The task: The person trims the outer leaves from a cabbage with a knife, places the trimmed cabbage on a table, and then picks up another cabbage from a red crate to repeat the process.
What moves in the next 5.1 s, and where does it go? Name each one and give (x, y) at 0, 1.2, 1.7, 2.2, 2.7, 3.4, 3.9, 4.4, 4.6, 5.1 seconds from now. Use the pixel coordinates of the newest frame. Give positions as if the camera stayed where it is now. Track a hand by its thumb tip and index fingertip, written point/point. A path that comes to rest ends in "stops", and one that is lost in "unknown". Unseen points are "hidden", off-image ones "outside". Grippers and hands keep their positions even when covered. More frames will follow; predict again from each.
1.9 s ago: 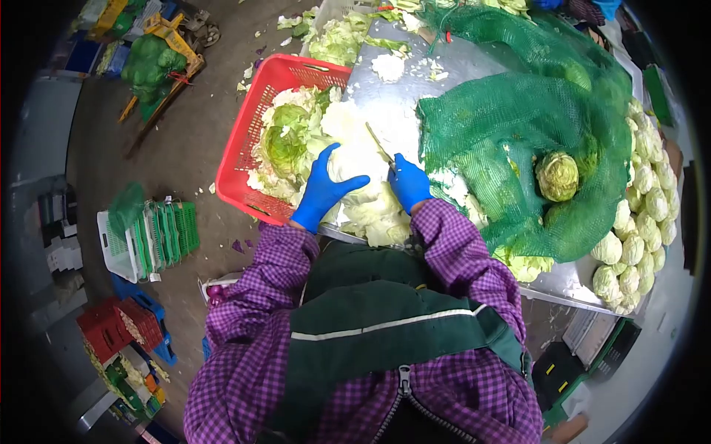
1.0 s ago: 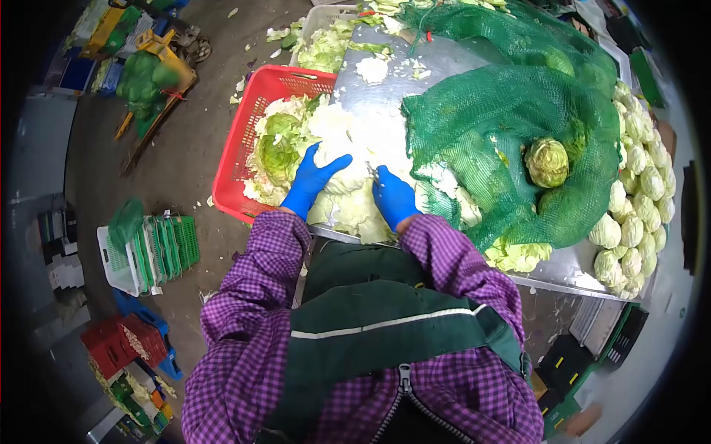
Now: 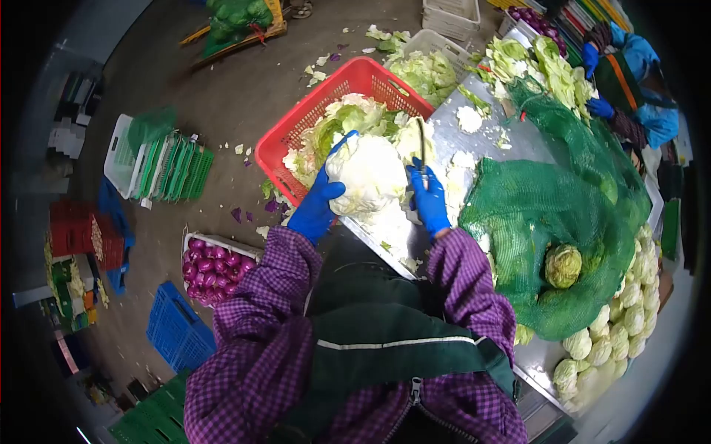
curved knife: (422, 150) (483, 127) (413, 158) (436, 154) (489, 208) (527, 258) (555, 271) (538, 361) (541, 390) (552, 412)
pale white cabbage: (366, 173) (337, 155) (331, 157) (362, 158) (411, 193) (464, 239) (444, 229) (509, 341) (528, 373) (559, 395)
bunch of pale cabbage leaves: (409, 150) (431, 143) (398, 141) (398, 141) hidden hidden hidden hidden hidden hidden
left hand: (346, 184)/(353, 143) (325, 158)/(346, 137) (281, 157)/(329, 134) (312, 146)/(375, 140) (363, 171)/(434, 179) (411, 229)/(472, 220) (420, 213)/(473, 220) (503, 311)/(521, 303) (537, 345)/(538, 346) (549, 388)/(545, 382)
right hand: (409, 177)/(413, 167) (469, 155)/(470, 152) (388, 191)/(386, 176) (391, 189)/(397, 180) (440, 235)/(447, 227) (476, 283)/(502, 254) (510, 279)/(522, 254) (498, 381)/(540, 343) (509, 400)/(546, 379) (554, 401)/(557, 398)

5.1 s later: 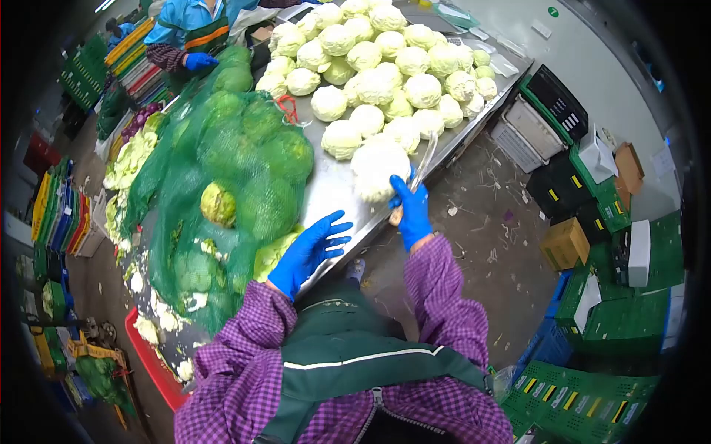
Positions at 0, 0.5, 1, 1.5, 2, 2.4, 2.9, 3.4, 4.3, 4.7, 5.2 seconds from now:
curved knife: (422, 169) (428, 96) (376, 158) (317, 173) (261, 195) (207, 242) (149, 302) (154, 338) (166, 347) (156, 337) (181, 343)
pale white cabbage: (380, 170) (408, 102) stops
large green cabbage: (269, 209) (269, 209) (269, 209) (269, 197) (204, 258) (205, 253) (171, 332) (151, 363) (157, 351) stops
green mesh sack: (228, 194) (228, 194) (228, 194) (234, 184) (204, 220) (167, 261) stops
left hand: (323, 221)/(340, 215) (224, 214)/(223, 206) (248, 236)/(240, 220) (272, 204)/(265, 174) (218, 277)/(183, 270) (211, 266)/(185, 265) (156, 346)/(164, 324) (136, 375)/(138, 363) (153, 348)/(136, 343) (151, 345)/(136, 342) (148, 344)/(136, 340)
right hand: (390, 178)/(400, 165) (403, 109)/(424, 102) (360, 174)/(364, 165) (301, 195)/(304, 193) (244, 203)/(244, 191) (206, 227)/(214, 222) (152, 329)/(152, 309) (152, 342)/(160, 348) (170, 354)/(171, 346) (165, 346)/(167, 341) (181, 348)/(183, 344)

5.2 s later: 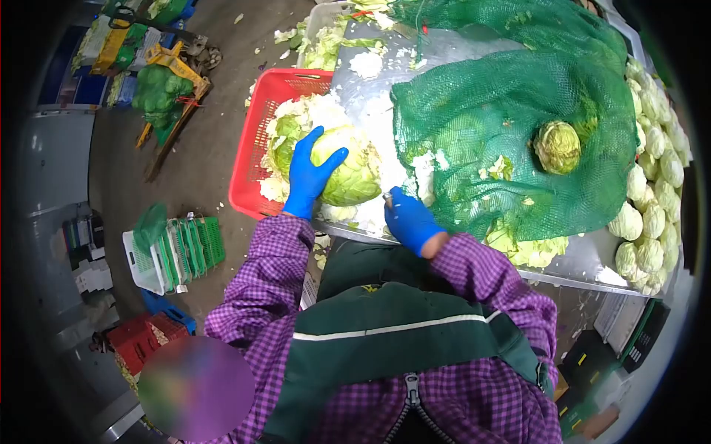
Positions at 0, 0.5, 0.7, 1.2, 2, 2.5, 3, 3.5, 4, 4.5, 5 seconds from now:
curved knife: (386, 191) (373, 175) (381, 186) (360, 153) (325, 139) (324, 139) (354, 116) (324, 154) (355, 113) (356, 157) (362, 117)
large green cabbage: (345, 166) (336, 167) (332, 170) (318, 181) (312, 191) (320, 176) (331, 179) stops
left hand: (344, 156)/(320, 131) (332, 150)/(311, 133) (322, 147)/(307, 133) (298, 187)/(281, 165) (295, 195)/(280, 187) (307, 188)/(297, 178) (323, 188)/(297, 174) (321, 180)/(300, 163) (321, 182)/(292, 166) (324, 180)/(300, 161) (332, 189)/(295, 182)
right hand: (382, 197)/(387, 193) (378, 187)/(380, 180) (380, 190)/(382, 186) (358, 160)/(361, 165) (344, 144)/(339, 137) (343, 150)/(344, 137) (361, 138)/(365, 125) (349, 156)/(329, 134) (367, 131)/(372, 123) (358, 164)/(350, 134) (368, 134)/(378, 128)

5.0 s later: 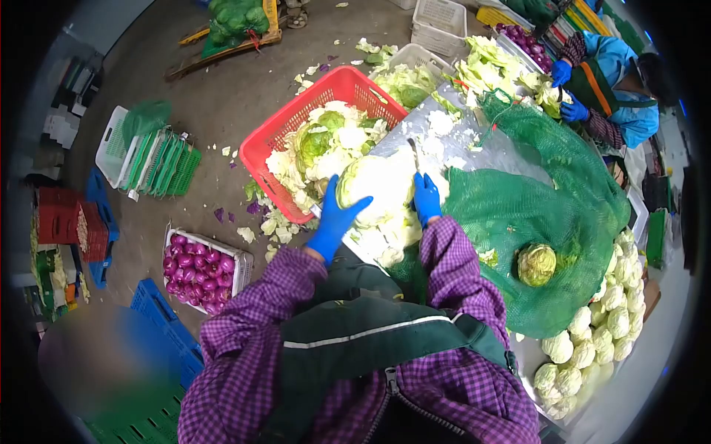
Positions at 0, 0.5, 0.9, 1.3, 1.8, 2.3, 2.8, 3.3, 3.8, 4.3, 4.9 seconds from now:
curved knife: (416, 159) (404, 154) (434, 191) (443, 188) (414, 149) (423, 153) (424, 151) (402, 158) (433, 175) (405, 149) (451, 168)
large green cabbage: (371, 190) (380, 176) (359, 159) (388, 167) (393, 169) (393, 175) (396, 169) (389, 164) (381, 177) (385, 176) (388, 181)
left hand: (371, 198)/(338, 172) (385, 176)/(362, 149) (353, 150)/(329, 143) (385, 168)/(378, 132) (395, 174)/(374, 136) (404, 197)/(372, 141) (402, 193)/(382, 134) (400, 189)/(375, 139) (377, 207)/(368, 153) (389, 201)/(372, 150) (400, 193)/(380, 151)
right hand: (413, 175)/(418, 175) (409, 165)/(414, 143) (434, 203)/(425, 206) (442, 200)/(454, 179) (416, 165)/(415, 159) (421, 176)/(421, 172) (423, 162)/(432, 154) (406, 177)/(417, 158) (431, 184)/(440, 177) (407, 169)/(415, 153) (430, 171)/(450, 154)

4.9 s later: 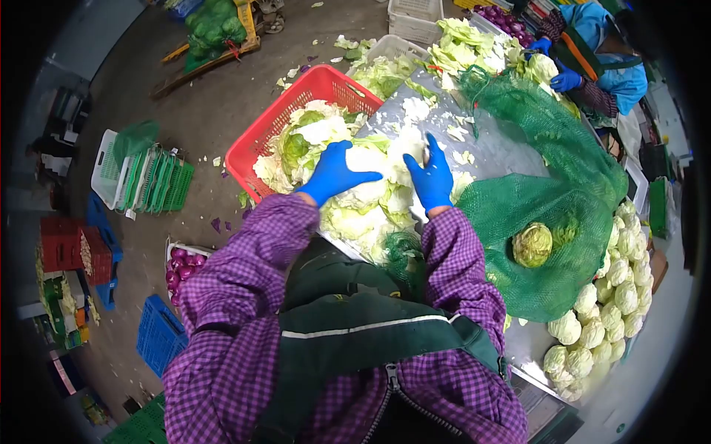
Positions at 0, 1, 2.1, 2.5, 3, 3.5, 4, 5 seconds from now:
curved knife: (425, 153) hidden (405, 175) (431, 178) (387, 149) (305, 126) (366, 148) (388, 176)
large green cabbage: (361, 173) (375, 199) (367, 197) (343, 165) (285, 121) (279, 135) (322, 171) (380, 173)
bunch of green cabbage leaves: (375, 213) (375, 213) (375, 213) (373, 205) (334, 172) (303, 145) stops
left hand: (374, 184)/(351, 144) (383, 219)/(376, 183) (363, 228)/(372, 167) (334, 187)/(331, 139) (243, 130)/(276, 122) (247, 138)/(274, 131) (305, 173)/(301, 161) (385, 187)/(370, 142)
right hand: (403, 158)/(423, 139) (373, 168)/(376, 157) (395, 204)/(410, 183) (404, 204)/(422, 192) (357, 173)/(382, 162) (304, 158)/(318, 123) (356, 173)/(368, 162) (396, 206)/(400, 199)

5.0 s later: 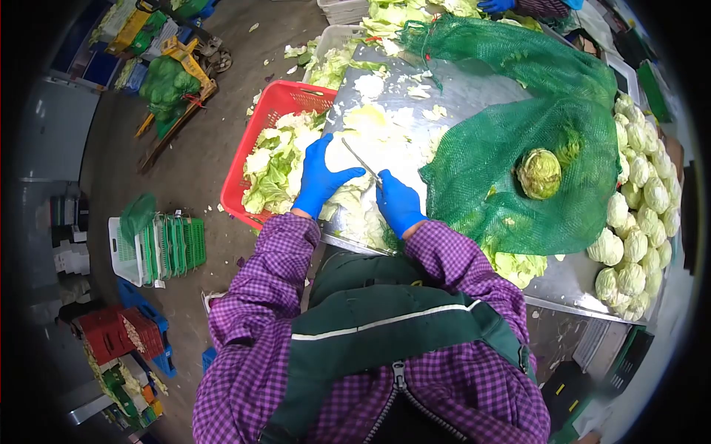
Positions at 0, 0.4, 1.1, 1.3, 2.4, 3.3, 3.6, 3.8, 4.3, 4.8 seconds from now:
curved knife: (361, 161) (381, 178) (370, 134) (369, 130) (382, 151) (377, 153) (376, 154) (375, 154) hidden hidden
large green cabbage: (350, 162) (356, 165) (335, 180) (335, 181) (337, 186) (341, 195) (335, 190) (333, 181) (343, 173) (348, 192)
left hand: (360, 173)/(329, 137) (365, 181)/(334, 142) (339, 188)/(313, 153) (337, 187)/(310, 156) (324, 199)/(306, 185) (342, 214)/(317, 173) (338, 213)/(312, 179) (325, 192)/(313, 184) (355, 202)/(328, 154) (359, 214)/(312, 168)
right hand: (380, 187)/(382, 179) (386, 181)/(387, 176) (365, 161)/(369, 163) (365, 147)/(365, 153) (380, 160)/(388, 140) (349, 177)/(348, 157) (371, 139)/(385, 125) (363, 164)/(373, 149) (360, 185)/(368, 153) (380, 150)/(389, 135)

